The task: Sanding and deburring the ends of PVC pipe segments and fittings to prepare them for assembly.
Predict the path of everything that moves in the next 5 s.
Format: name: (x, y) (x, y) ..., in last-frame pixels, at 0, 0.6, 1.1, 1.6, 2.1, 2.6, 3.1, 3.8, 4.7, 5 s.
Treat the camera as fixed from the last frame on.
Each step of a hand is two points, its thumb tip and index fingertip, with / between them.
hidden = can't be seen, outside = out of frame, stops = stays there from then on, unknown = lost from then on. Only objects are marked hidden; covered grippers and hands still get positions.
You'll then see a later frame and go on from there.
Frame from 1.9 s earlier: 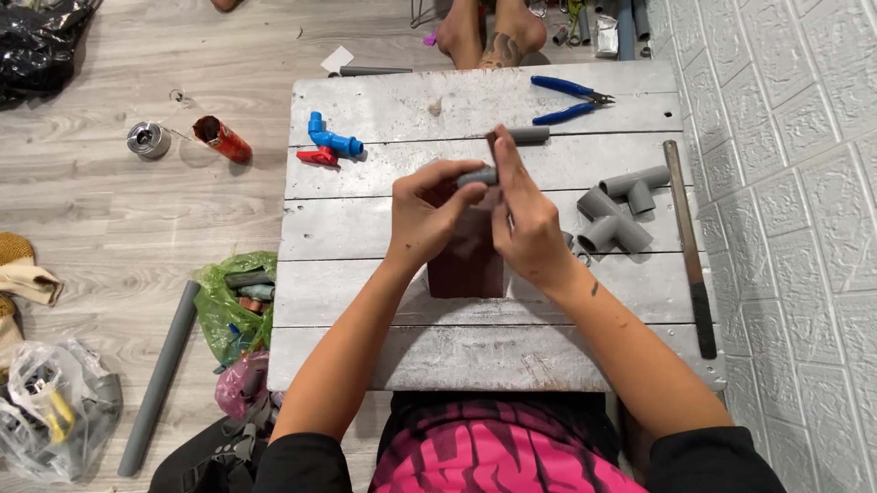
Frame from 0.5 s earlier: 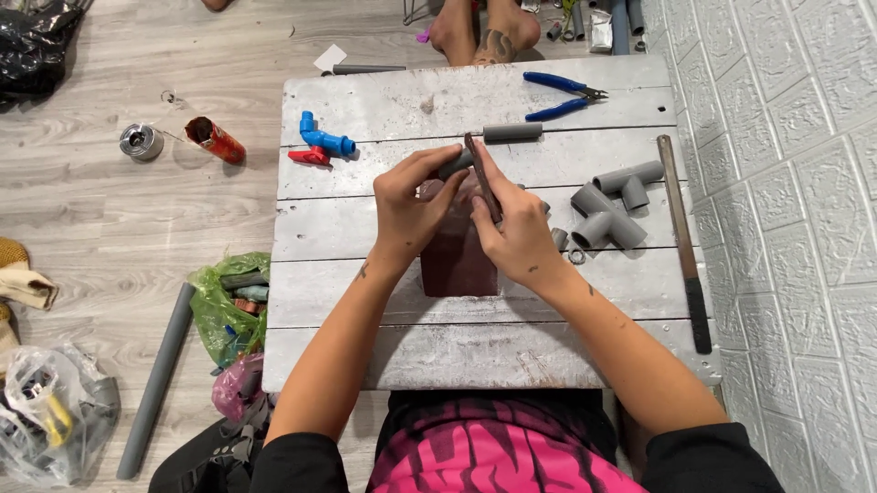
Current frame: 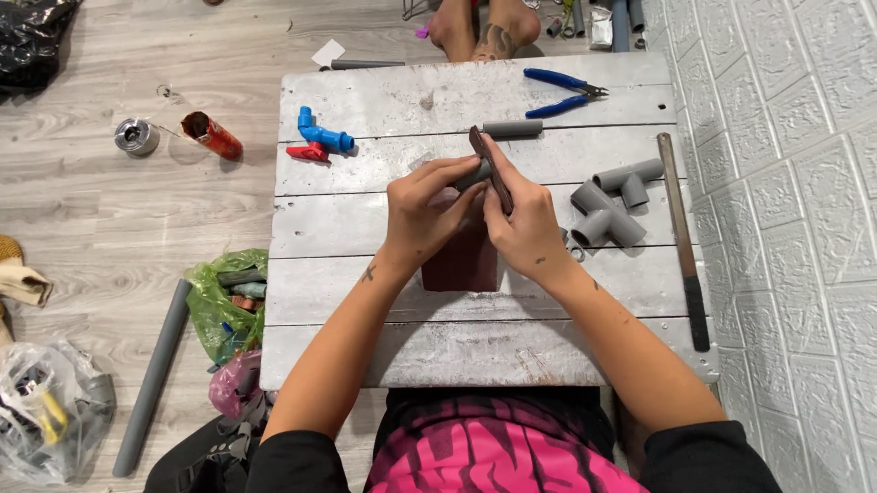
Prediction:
short gray PVC pipe piece: (473, 174) (476, 176) (462, 163) (460, 162) (462, 165) (458, 157) (452, 158) (472, 175) stops
small brown sandpaper strip: (489, 167) (488, 165) (481, 163) (476, 151) (520, 114) (523, 199) stops
longer gray PVC pipe segment: (513, 129) (513, 129) (513, 129) (513, 129) (513, 129) (513, 130) (486, 155) (517, 179) stops
left hand: (483, 181)/(480, 157) (483, 179)/(480, 157) (476, 172)/(472, 149) (470, 168)/(472, 146) (471, 182)/(470, 152) (470, 173)/(464, 145) (468, 167)/(460, 140) (484, 187)/(482, 163) stops
right hand: (493, 194)/(484, 136) (498, 200)/(485, 140) (493, 191)/(479, 129) (502, 177)/(482, 130) (548, 158)/(517, 112) (523, 145)/(517, 117) (493, 166)/(486, 134) (511, 188)/(503, 162) (512, 182)/(513, 157) (507, 184)/(511, 159)

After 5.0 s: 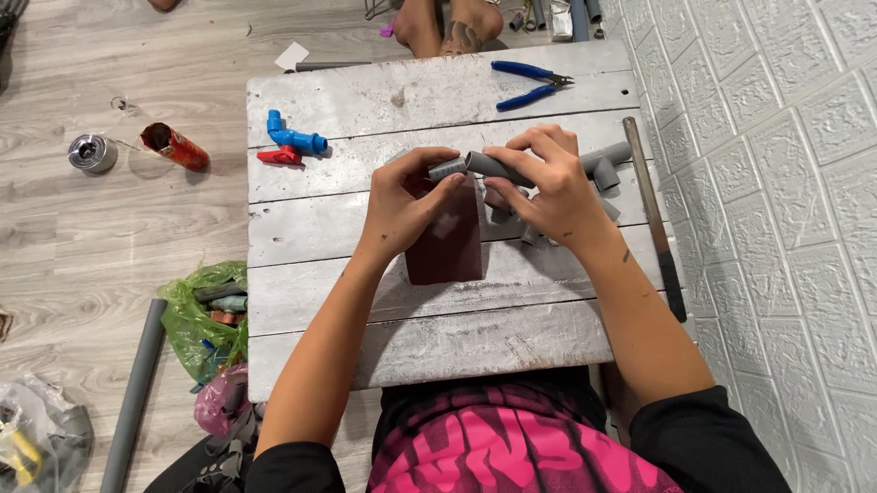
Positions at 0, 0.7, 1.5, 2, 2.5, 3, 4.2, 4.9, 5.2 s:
short gray PVC pipe piece: (447, 168) (448, 170) (471, 173) (470, 172) (462, 168) (460, 167) (469, 193) (455, 186) (455, 184)
longer gray PVC pipe segment: (499, 168) (509, 172) (543, 154) (543, 148) (552, 165) (540, 168) stops
short gray PVC pipe piece: (515, 202) (515, 202) (515, 202) (515, 202) (515, 202) (518, 201) (496, 176) (510, 180) (516, 182)
short gray PVC pipe piece: (491, 181) (491, 181) (491, 181) (491, 181) (491, 181) (491, 181) hidden hidden (473, 193)
left hand: (461, 178)/(458, 156) (467, 176)/(455, 159) (478, 188)/(470, 145) (476, 193)/(475, 155) (473, 184)/(466, 164) (473, 191)/(460, 146) (478, 208)/(480, 165) (467, 203)/(463, 161) (466, 201)/(462, 157)
right hand: (483, 176)/(484, 151) (482, 182)/(484, 154) (488, 169)/(480, 142) (508, 164)/(498, 137) (531, 185)/(543, 160) (522, 208)/(522, 191) (495, 194)/(488, 174) (478, 198)/(483, 172) (469, 204)/(479, 173)

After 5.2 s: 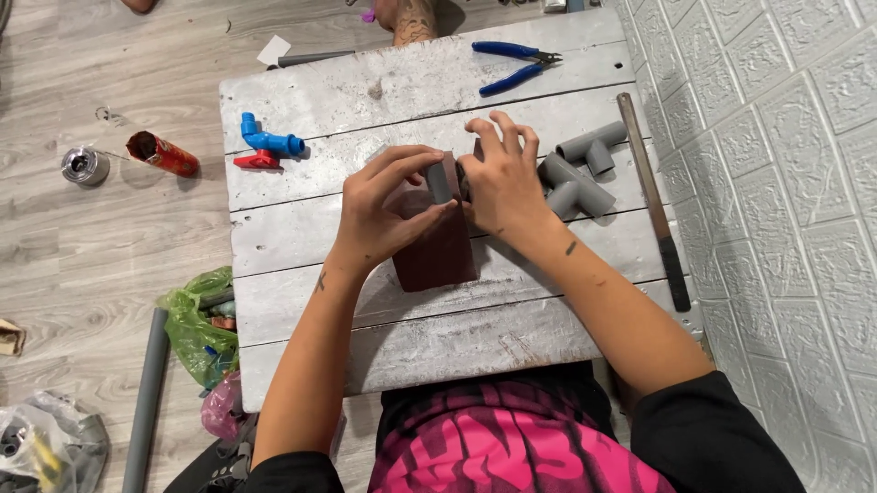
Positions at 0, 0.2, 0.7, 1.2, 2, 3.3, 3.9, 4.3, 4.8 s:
short gray PVC pipe piece: (438, 182) (434, 183) (447, 193) (453, 193) (451, 205) (451, 206) (455, 201) stops
short gray PVC pipe piece: (465, 185) (474, 152) (467, 188) (496, 183) hidden hidden hidden hidden hidden
short gray PVC pipe piece: (528, 224) (528, 224) (524, 227) (521, 230) (472, 199) (473, 201) (477, 198) stops
left hand: (452, 198)/(443, 154) (446, 201)/(438, 156) (460, 208)/(454, 165) (461, 210)/(461, 167) (465, 216)/(461, 177) (465, 212)/(434, 148) (463, 208)/(452, 172) stops
right hand: (462, 196)/(470, 163) (473, 177)/(470, 136) (472, 195)/(465, 159) (531, 241)/(527, 215) (480, 209)/(472, 194) (481, 213)/(471, 193) (480, 211)/(471, 190) (483, 207)/(479, 185) (480, 214)/(475, 191)

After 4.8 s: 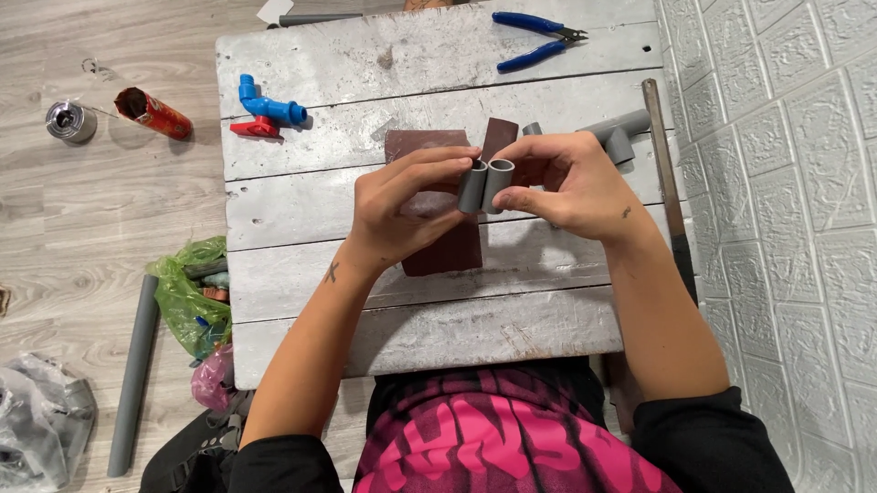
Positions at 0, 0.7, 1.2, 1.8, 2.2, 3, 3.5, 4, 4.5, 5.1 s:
short gray PVC pipe piece: (473, 188) (473, 188) (468, 179) (471, 159) (467, 159) (463, 165) (431, 145) (416, 95) (430, 89) (433, 86)
short gray PVC pipe piece: (497, 186) (499, 190) (489, 191) (481, 181) (476, 183) (477, 191) (450, 162) (435, 94) (446, 87) (449, 83)
left hand: (475, 194)/(471, 156) (465, 193)/(462, 176) (458, 184)/(461, 170) (463, 180)/(462, 170) (463, 182)/(458, 176) (458, 189)/(457, 157) (430, 169)/(426, 140) (421, 117)/(421, 94) (429, 115)/(437, 74) (450, 106)/(444, 87)
right hand: (495, 201)/(491, 175) (493, 206)/(488, 170) (479, 199)/(485, 164) (474, 198)/(498, 157) (471, 198)/(498, 154) (500, 199)/(497, 159) (449, 180)/(459, 141) (451, 113)/(430, 85) (465, 113)/(446, 71) (463, 106)/(453, 61)

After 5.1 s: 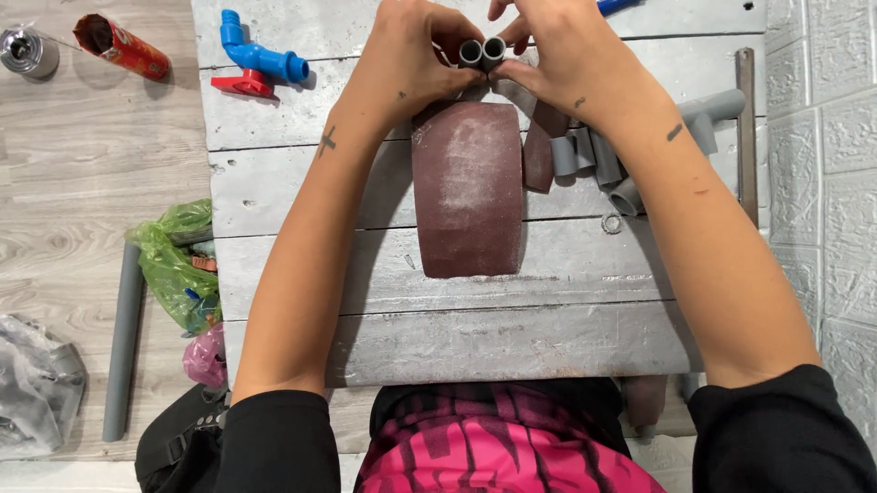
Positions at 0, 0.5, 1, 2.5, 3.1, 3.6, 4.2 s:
short gray PVC pipe piece: (471, 56) (467, 58) (465, 63) (483, 62) (468, 73) stops
long metal file with black handle: (748, 182) (748, 182) (748, 182) (653, 137) (584, 136) (594, 126) (506, 147)
large brown sandpaper sheet: (467, 190) (467, 190) (467, 190) (467, 190) (467, 190) (456, 213) (387, 263)
left hand: (486, 74)/(481, 50) (489, 75)/(483, 46) (481, 88)/(485, 40) (497, 87)/(508, 22) (462, 75)/(465, 36) (448, 232)/(440, 164) (399, 109)/(388, 37)
right hand: (503, 74)/(497, 15) (501, 78)/(492, 22) (533, 88)/(524, 24) (673, 262)/(678, 194) (607, 244)/(611, 188) (629, 253)/(631, 201) (537, 282)/(538, 220)

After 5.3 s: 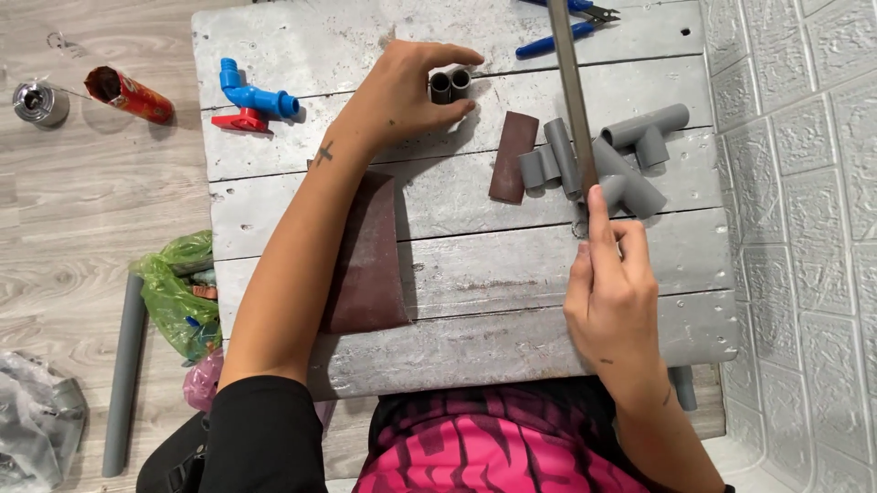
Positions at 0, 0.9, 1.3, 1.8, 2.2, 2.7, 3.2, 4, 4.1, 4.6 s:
short gray PVC pipe piece: (440, 88) (437, 100) (441, 102) (443, 107) (446, 108) stops
long metal file with black handle: (580, 130) (549, 116) (603, 79) (587, 88) (582, 94) (528, 122) (547, 144) stops
left hand: (465, 107)/(479, 60) (441, 133)/(467, 41) (423, 123)/(460, 31) (445, 127)/(472, 85) (456, 143)/(461, 47) (448, 142)/(466, 85) (444, 140)/(460, 99) (445, 142)/(459, 92) (445, 142)/(456, 89) (449, 140)/(450, 94)
right hand: (587, 253)/(590, 191) (607, 213)/(584, 149) (636, 159)/(618, 98) (624, 163)/(603, 106) (621, 167)/(600, 115) (613, 166)/(572, 137) (626, 177)/(590, 156) (625, 177)/(592, 154) (624, 176)/(592, 153) (630, 173)/(594, 150)

